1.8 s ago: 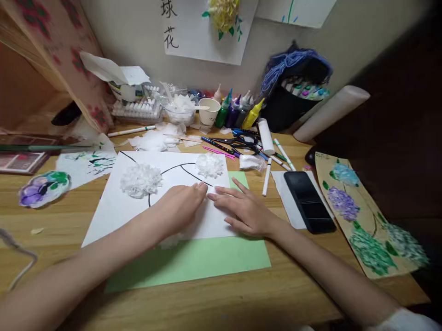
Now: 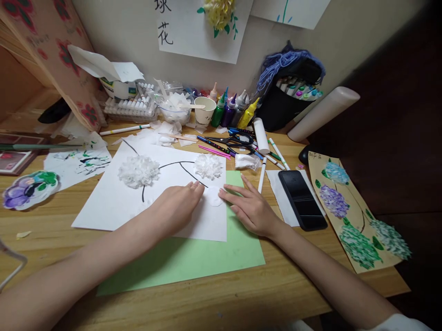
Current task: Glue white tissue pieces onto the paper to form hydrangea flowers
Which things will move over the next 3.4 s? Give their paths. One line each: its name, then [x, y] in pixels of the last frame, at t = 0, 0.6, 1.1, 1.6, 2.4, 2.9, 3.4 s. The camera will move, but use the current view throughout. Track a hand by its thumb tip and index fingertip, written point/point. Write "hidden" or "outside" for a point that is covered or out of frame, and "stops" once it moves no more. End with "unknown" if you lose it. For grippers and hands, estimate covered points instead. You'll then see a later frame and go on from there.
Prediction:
left hand: [185, 199]/[196, 198] [192, 198]/[196, 201] [189, 198]/[197, 194] [199, 199]/[199, 192] stops
right hand: [232, 207]/[218, 195] [219, 218]/[215, 191] [221, 204]/[220, 174] [224, 198]/[213, 182] [225, 204]/[214, 187] [224, 208]/[215, 186] [219, 204]/[205, 188]

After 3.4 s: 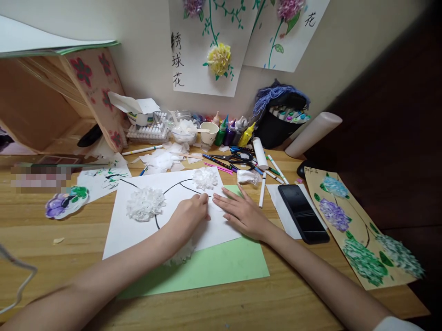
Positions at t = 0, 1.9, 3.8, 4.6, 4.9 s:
wooden craft stick: [192, 155] [192, 155] [185, 156] [197, 148] [207, 159]
small white tissue piece: hidden hidden hidden [147, 149] [141, 143]
left hand: [206, 212]/[203, 212] [166, 170]/[172, 173] [162, 167]/[166, 169] [144, 147]/[151, 145] [138, 141]/[142, 140]
right hand: [224, 215]/[212, 201] [222, 233]/[210, 209] [192, 157]/[191, 159] [201, 152]/[200, 153] [207, 159]/[208, 161]

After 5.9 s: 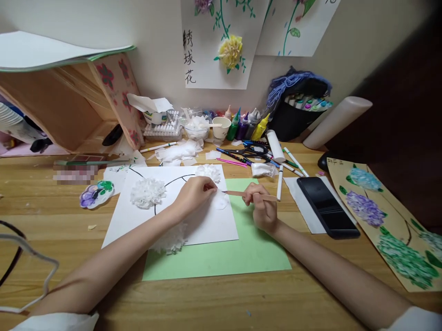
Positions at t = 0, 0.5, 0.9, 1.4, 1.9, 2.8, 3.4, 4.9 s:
wooden craft stick: [250, 196] [237, 191] [233, 182] [235, 182] [223, 177] [225, 180] [226, 177] [231, 182]
left hand: [214, 190]/[217, 191] [211, 189]/[215, 191] [204, 197]/[212, 192] stops
right hand: [256, 193]/[247, 202] [242, 187]/[238, 200] [235, 177]/[231, 186] [236, 179]/[231, 188] [216, 183]/[221, 182] [219, 185]/[225, 188] [220, 184]/[223, 190] [229, 182]/[227, 191]

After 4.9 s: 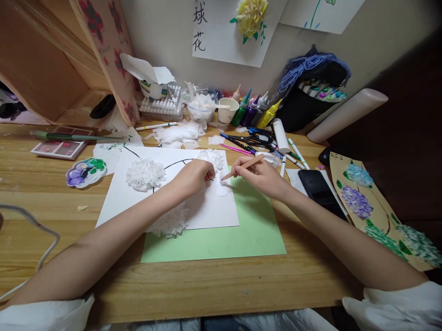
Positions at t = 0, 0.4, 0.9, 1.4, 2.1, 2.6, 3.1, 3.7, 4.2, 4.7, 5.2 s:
wooden craft stick: [242, 167] [242, 169] [239, 173] [243, 173] [245, 172] [241, 173] [251, 165] [254, 166] [258, 166] [259, 173] [246, 190]
small white tissue piece: hidden hidden hidden hidden hidden hidden [189, 142] [193, 144] [206, 188] [209, 186] [218, 182]
left hand: [204, 180]/[214, 179] [204, 181]/[214, 179] [205, 179]/[222, 176] [205, 180]/[221, 177] [205, 180]/[219, 176] [206, 180]/[218, 176] [187, 139]/[185, 142] [190, 145]/[190, 146] [199, 181]/[199, 184] [203, 180]/[201, 183] [214, 174]/[211, 174]
right hand: [236, 168]/[232, 178] [235, 166]/[232, 178] [233, 173]/[227, 184] [237, 171]/[228, 181] [237, 171]/[231, 182] [237, 171]/[233, 182] [258, 156]/[248, 166] [258, 157]/[248, 168] [265, 158]/[253, 168] [264, 165]/[250, 175] [241, 187]/[233, 192]

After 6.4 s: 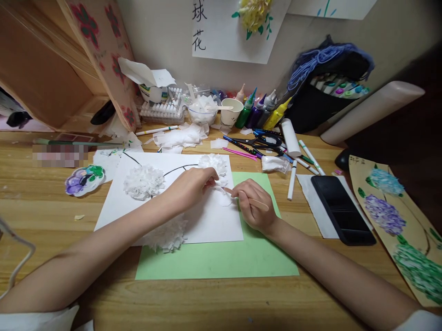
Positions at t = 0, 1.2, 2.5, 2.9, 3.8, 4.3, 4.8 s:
wooden craft stick: [246, 199] [249, 195] [252, 194] [251, 193] [250, 189] stops
left hand: [208, 184]/[217, 182] [208, 185]/[217, 183] [204, 187]/[207, 186] [209, 186]/[215, 188] [209, 189]/[218, 192] [210, 189]/[220, 194] [209, 190]/[220, 196]
right hand: [239, 193]/[232, 200] [243, 189]/[235, 198] [249, 187]/[238, 197] [246, 186]/[237, 197] [248, 182]/[238, 195] [244, 182]/[237, 195] [248, 181]/[238, 195]

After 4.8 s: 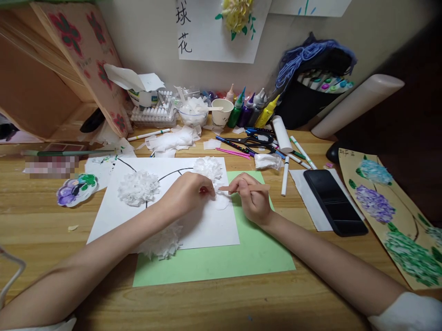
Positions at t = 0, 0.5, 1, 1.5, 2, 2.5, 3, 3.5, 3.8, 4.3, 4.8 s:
wooden craft stick: [244, 188] [243, 188] [256, 186] [250, 189] [251, 189] [251, 190] [254, 189] [252, 188] [253, 189] [255, 189] [243, 198]
small white tissue piece: hidden hidden hidden hidden [167, 153] [168, 156] [171, 151] [182, 153] [182, 152] [159, 131] [197, 167]
left hand: [204, 192]/[215, 197] [204, 192]/[214, 196] [169, 152]/[170, 153] [165, 155]/[164, 157] [161, 136]/[159, 138] [172, 151]/[168, 147] [172, 146]/[171, 147] [179, 158]/[174, 156] [178, 155]/[173, 156] [150, 127]/[155, 126] [193, 160]/[190, 164]
right hand: [240, 181]/[232, 195] [237, 181]/[232, 194] [255, 179]/[240, 189] [252, 181]/[239, 192] [251, 182]/[238, 192] [251, 184]/[238, 194] [254, 184]/[240, 193] [252, 182]/[239, 193] [252, 183]/[238, 193] [255, 181]/[241, 192] [237, 195]/[228, 201]

